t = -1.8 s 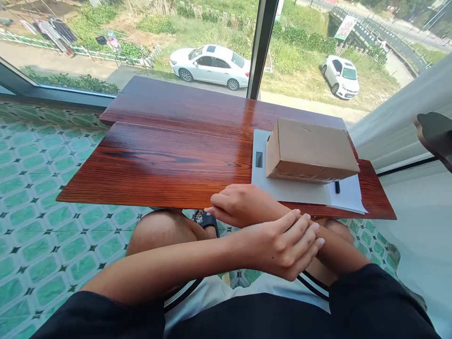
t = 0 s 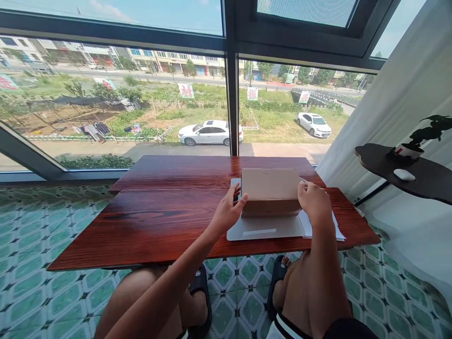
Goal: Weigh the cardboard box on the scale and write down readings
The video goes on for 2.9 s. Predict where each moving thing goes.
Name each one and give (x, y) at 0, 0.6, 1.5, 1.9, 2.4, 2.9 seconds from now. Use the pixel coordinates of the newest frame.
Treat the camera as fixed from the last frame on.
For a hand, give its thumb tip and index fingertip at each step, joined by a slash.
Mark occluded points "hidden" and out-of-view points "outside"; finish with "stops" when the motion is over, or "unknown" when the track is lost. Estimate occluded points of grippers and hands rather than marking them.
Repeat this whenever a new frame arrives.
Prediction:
brown cardboard box: (271, 191) (269, 191) (259, 183) (240, 176) (210, 176) (201, 185)
left hand: (246, 194)/(240, 183) (248, 197)/(243, 184) (236, 191)/(230, 177) (210, 182)/(205, 168) (178, 175)/(172, 161) (165, 176)/(160, 166)
right hand: (303, 184)/(301, 189) (297, 182)/(300, 192) (291, 178)/(291, 189) (275, 179)/(273, 187) (232, 195)/(245, 195) (219, 213)/(231, 204)

